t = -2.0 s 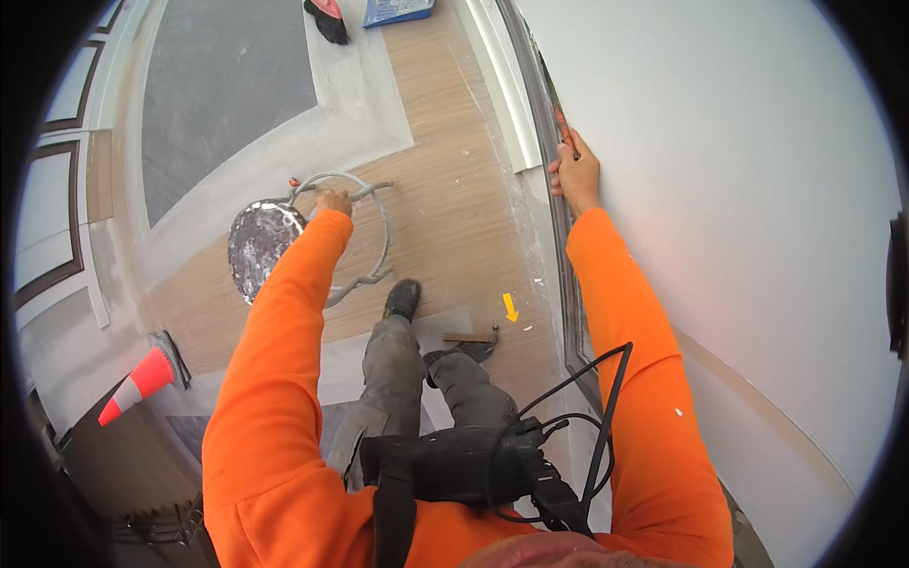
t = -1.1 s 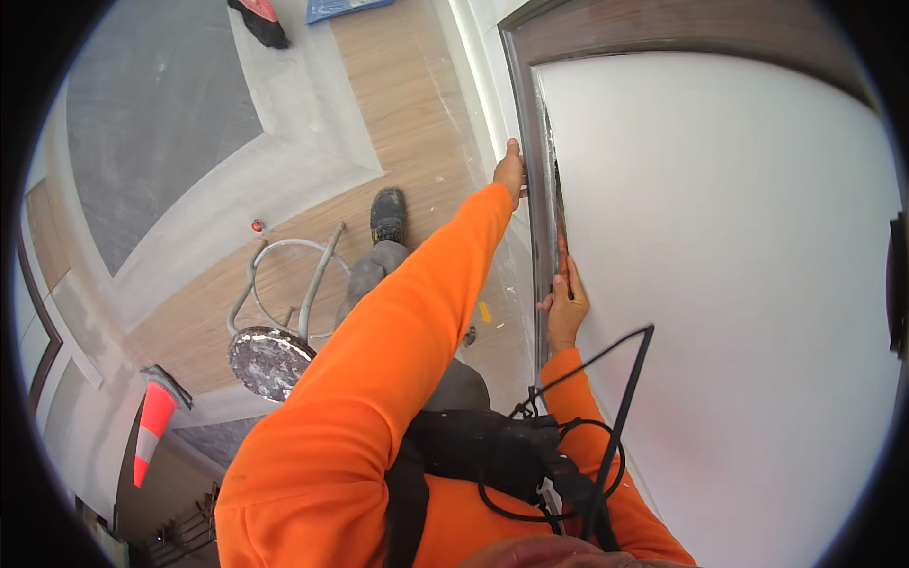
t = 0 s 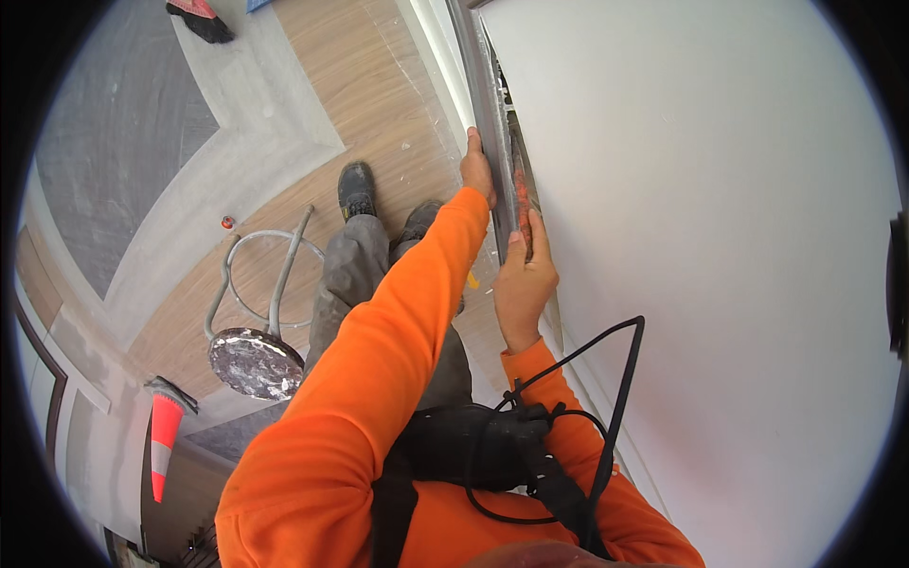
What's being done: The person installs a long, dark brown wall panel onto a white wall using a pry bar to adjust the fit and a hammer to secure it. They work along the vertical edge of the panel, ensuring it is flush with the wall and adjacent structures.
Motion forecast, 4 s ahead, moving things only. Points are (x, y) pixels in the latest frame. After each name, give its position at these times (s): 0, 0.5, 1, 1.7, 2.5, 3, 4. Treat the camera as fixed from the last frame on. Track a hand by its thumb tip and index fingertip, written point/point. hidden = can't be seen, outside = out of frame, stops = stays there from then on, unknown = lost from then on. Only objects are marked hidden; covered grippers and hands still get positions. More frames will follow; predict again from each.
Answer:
rusty flat chisel pry bar: (521, 192) (523, 147) (524, 151) (515, 141) (511, 129) (510, 132) (518, 140)
large dark brown wooden panel frame: (487, 114) (492, 89) (487, 82) outside outside (628, 1) (638, 86)
left hand: (467, 131)/(496, 137) (475, 133)/(503, 144) (464, 94)/(491, 104) (463, 94)/(486, 120) (453, 93)/(481, 108) (448, 53)/(464, 72) (457, 71)/(479, 84)
right hand: (520, 233)/(533, 212) (528, 181)/(532, 164) (529, 183)/(531, 164) (515, 174)/(505, 171) (513, 165)/(502, 157) (514, 166)/(505, 161) (520, 177)/(524, 167)

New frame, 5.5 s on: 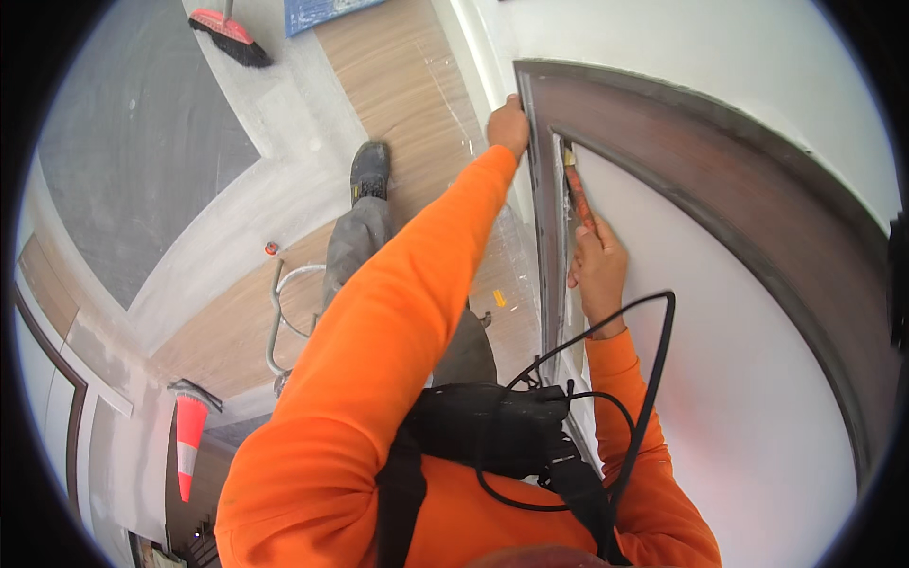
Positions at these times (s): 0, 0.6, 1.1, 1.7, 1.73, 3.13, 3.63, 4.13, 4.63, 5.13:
rusty flat chisel pry bar: (578, 195) (561, 203) (560, 372) (598, 217) (594, 216) (589, 177) (578, 177) (618, 228) (665, 252) (687, 286)
large dark brown wooden panel frame: (689, 159) (700, 230) (666, 272) (637, 139) (641, 143) (632, 69) (678, 87) (699, 128) (770, 103) (818, 209)
left hand: (509, 92)/(518, 111) (525, 58)/(524, 75) (519, 75)/(520, 92) (523, 64)/(526, 84) (522, 63)/(524, 83) (524, 87)/(534, 72) (613, 101)/(611, 76) (598, 104)/(588, 80) (592, 100)/(606, 84) (675, 135)/(684, 96)
right hand: (581, 228)/(575, 209) (559, 237)/(563, 222) (508, 363)/(503, 380) (568, 160)/(594, 160) (566, 157)/(592, 156) (551, 133)/(573, 124) (546, 135)/(569, 127) (594, 167)/(622, 154) (654, 191)/(674, 169) (666, 214)/(691, 202)

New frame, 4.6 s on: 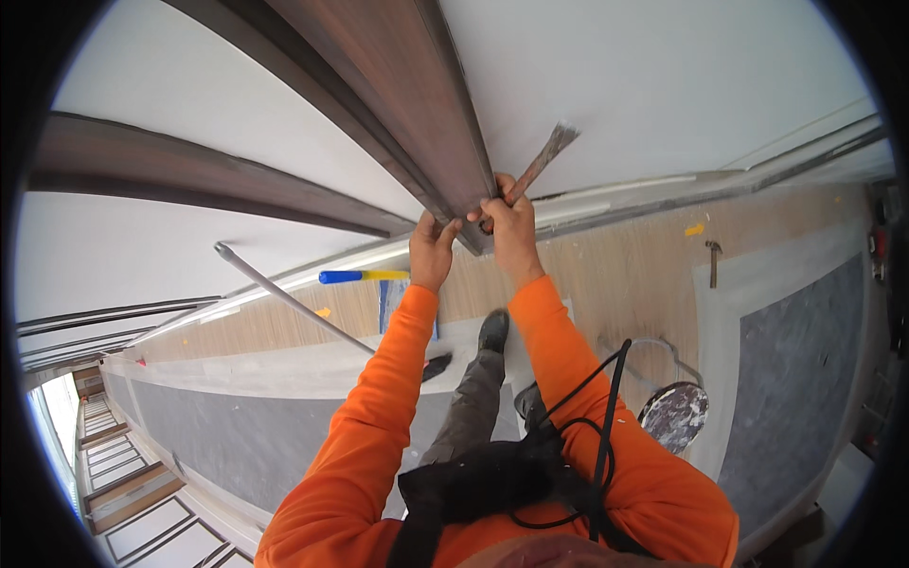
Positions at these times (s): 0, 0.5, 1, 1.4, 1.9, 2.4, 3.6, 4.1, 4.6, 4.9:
rusty flat chisel pry bar: (531, 173) (541, 163) (551, 132) (547, 130) (535, 106) (531, 31) outside hidden hidden hidden
large dark brown wooden panel frame: (419, 121) (455, 69) (481, 8) outside outside hidden hidden hidden hidden hidden
left hand: (458, 218)/(450, 209) (450, 206)/(432, 203) (438, 171)/(422, 162) (417, 142)/(405, 129) (389, 110)/(388, 92) (362, 80)/(373, 63) outside outside unknown
right hand: (487, 199)/(480, 179) (494, 195)/(489, 173) (500, 174)/(496, 149) (498, 174)/(487, 136) (485, 158)/(480, 122) (462, 74)/(461, 44) outside outside unknown

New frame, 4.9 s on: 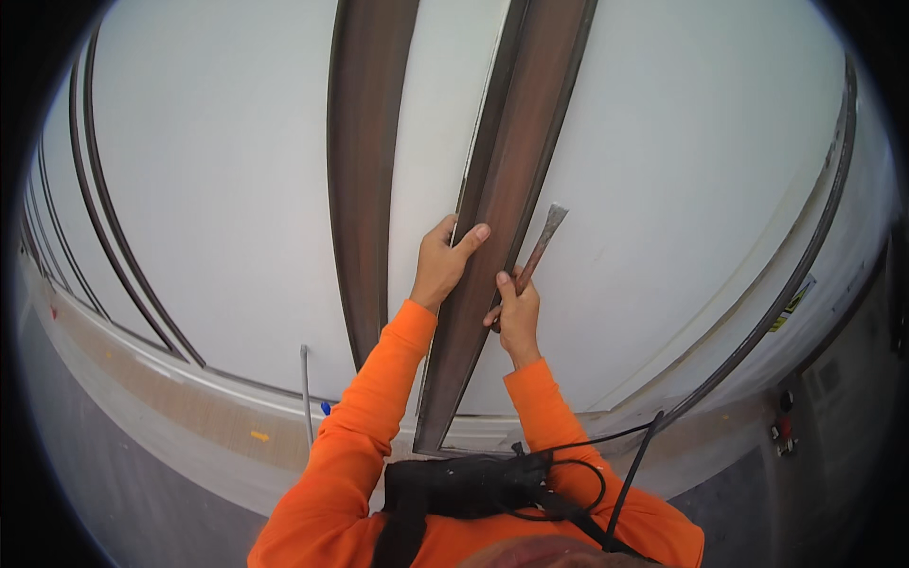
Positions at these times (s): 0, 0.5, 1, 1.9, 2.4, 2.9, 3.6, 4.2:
rusty flat chisel pry bar: (530, 264) (535, 268) (529, 213) (534, 215) (621, 87) (591, 37) (595, 43) (606, 48)
large dark brown wooden panel frame: (511, 177) (538, 100) (526, 53) (529, 75) (537, 57) (535, 60) (533, 50) (540, 47)
left hand: (481, 222)/(477, 217) (511, 117)/(511, 130) (501, 105)/(503, 113) (510, 95)/(505, 104) (523, 84)/(516, 99) (519, 88)/(517, 92) (508, 91)/(502, 102) (510, 91)/(500, 104)
right hand: (502, 273)/(500, 270) (504, 275)/(511, 271) (503, 235)/(507, 227) (510, 234)/(511, 226) (578, 96)/(579, 88) (565, 53)/(563, 60) (566, 50)/(562, 70) (566, 54)/(560, 71)

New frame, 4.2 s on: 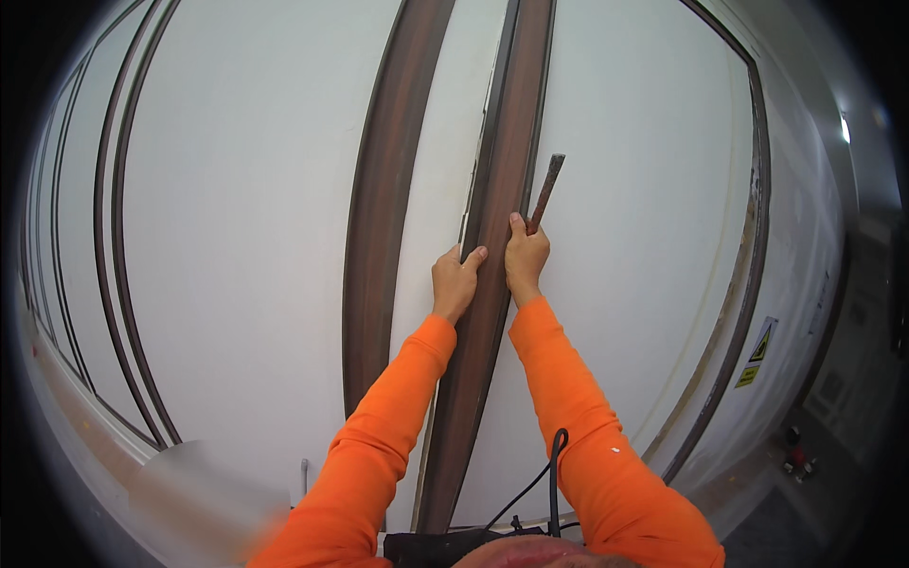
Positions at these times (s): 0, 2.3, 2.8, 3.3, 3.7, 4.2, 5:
rusty flat chisel pry bar: (541, 204) outside outside (567, 432) (551, 378) (526, 315) (562, 213)
large dark brown wooden panel frame: (497, 213) hidden hidden hidden (459, 313) (485, 289) (513, 211)
right hand: (515, 215)/(512, 228) outside outside (575, 454)/(571, 454) (559, 393)/(547, 395) (537, 323)/(529, 333) (574, 225)/(564, 237)

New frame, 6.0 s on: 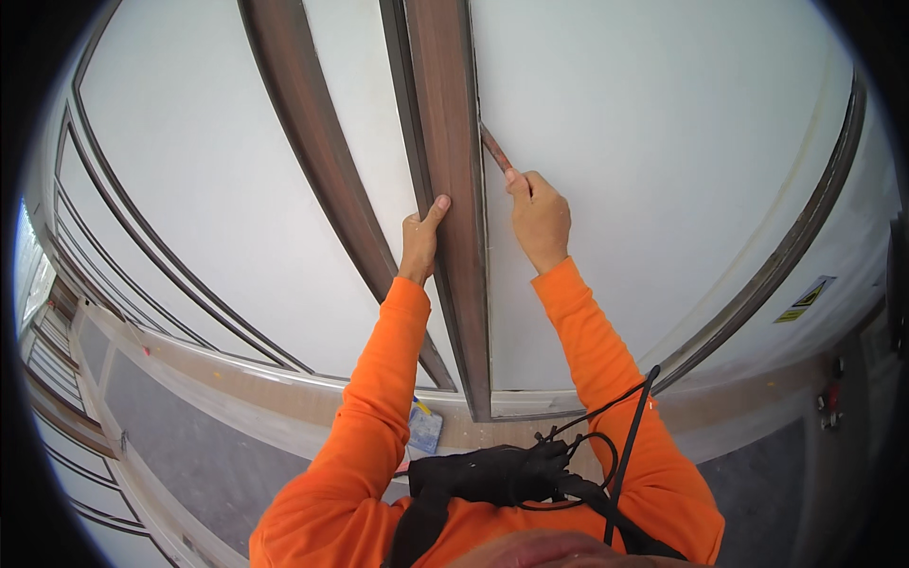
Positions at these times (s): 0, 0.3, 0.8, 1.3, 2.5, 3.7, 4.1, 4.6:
rusty flat chisel pry bar: (497, 152) (494, 114) (502, 107) (491, 17) outside outside (632, 6) outside
large dark brown wooden panel frame: (450, 177) (453, 167) (459, 183) (455, 95) (449, 81) (452, 86) (474, 73) (465, 90)
left hand: (445, 198)/(441, 212) (450, 199)/(452, 212) (451, 204)/(457, 220) (448, 165)/(453, 176) (439, 73)/(444, 95) (436, 80)/(452, 83) (458, 85)/(466, 78) (440, 91)/(455, 85)
right hand: (513, 175)/(515, 194) (507, 131)/(510, 150) (518, 129)/(520, 151) (502, 21)/(505, 50) outside outside (638, 30)/(645, 46) outside

